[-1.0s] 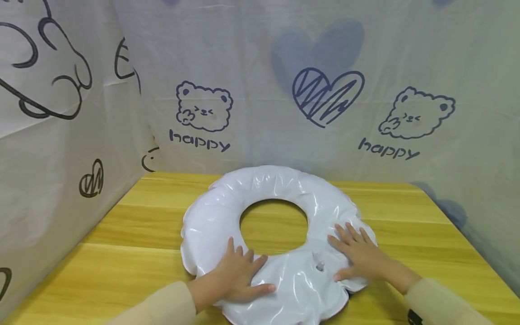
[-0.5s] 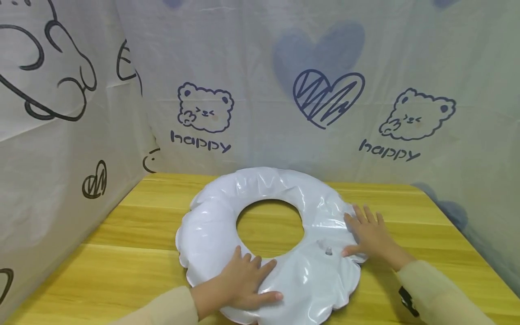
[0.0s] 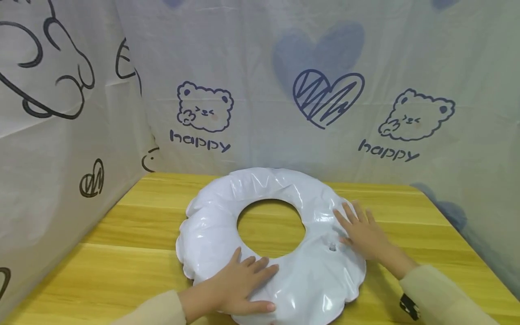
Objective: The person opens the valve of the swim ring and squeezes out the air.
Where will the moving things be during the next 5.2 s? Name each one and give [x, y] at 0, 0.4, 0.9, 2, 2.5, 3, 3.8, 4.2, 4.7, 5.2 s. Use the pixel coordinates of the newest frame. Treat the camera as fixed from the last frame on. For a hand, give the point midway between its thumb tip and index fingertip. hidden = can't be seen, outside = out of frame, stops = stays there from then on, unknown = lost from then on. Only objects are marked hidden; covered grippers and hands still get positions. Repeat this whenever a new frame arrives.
white inflatable swim ring: [271, 245] [273, 245] [274, 246] [281, 243] stops
left hand: [274, 278] [261, 276] [256, 280] [271, 285] unknown
right hand: [330, 224] [287, 270] [269, 287] [283, 284] [284, 286] [281, 283] [276, 275] [275, 275] unknown

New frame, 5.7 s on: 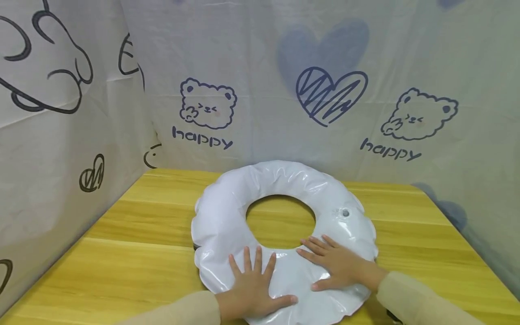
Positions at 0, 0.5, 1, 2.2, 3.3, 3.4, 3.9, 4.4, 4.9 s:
left hand: [282, 268] [271, 261] [260, 262] unknown
right hand: [301, 261] [314, 256] [318, 249] unknown

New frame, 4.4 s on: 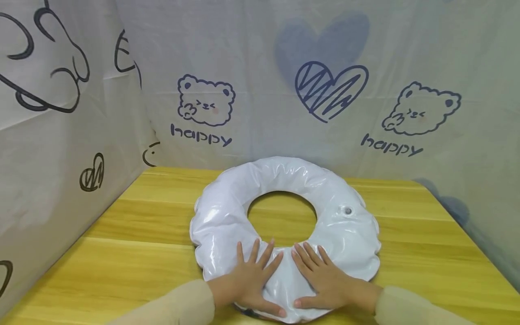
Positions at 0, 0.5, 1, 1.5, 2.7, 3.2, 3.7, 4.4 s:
left hand: [281, 274] [281, 276] [259, 265] [261, 264] [286, 274] [269, 269] unknown
right hand: [290, 269] [289, 272] [299, 261] [298, 262] unknown

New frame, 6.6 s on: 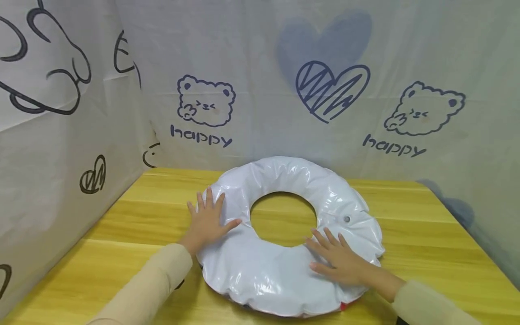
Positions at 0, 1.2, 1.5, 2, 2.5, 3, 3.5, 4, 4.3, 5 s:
left hand: [233, 205] [246, 216] [246, 212] [264, 237] [272, 266] unknown

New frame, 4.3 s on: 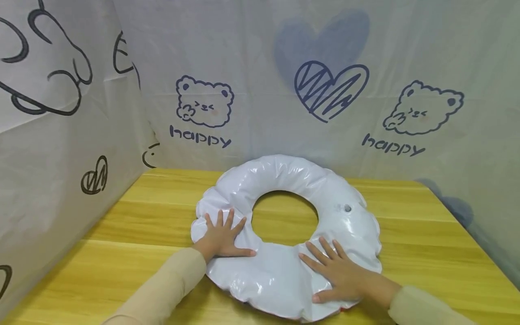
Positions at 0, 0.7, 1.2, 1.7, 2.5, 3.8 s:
right hand: [301, 269] [295, 268] [278, 270] unknown

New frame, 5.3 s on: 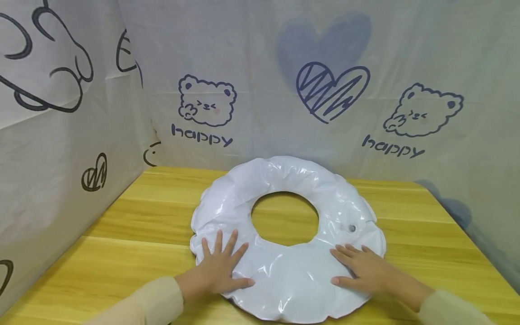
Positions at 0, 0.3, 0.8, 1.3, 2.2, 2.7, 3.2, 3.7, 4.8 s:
left hand: [250, 256] [240, 248] [226, 239] [213, 222] [244, 236] [276, 278] [269, 281] [247, 264] [205, 223]
right hand: [326, 259] [319, 267] [311, 278] [295, 291] [307, 238] [329, 216] [333, 226] [334, 249] [311, 282]

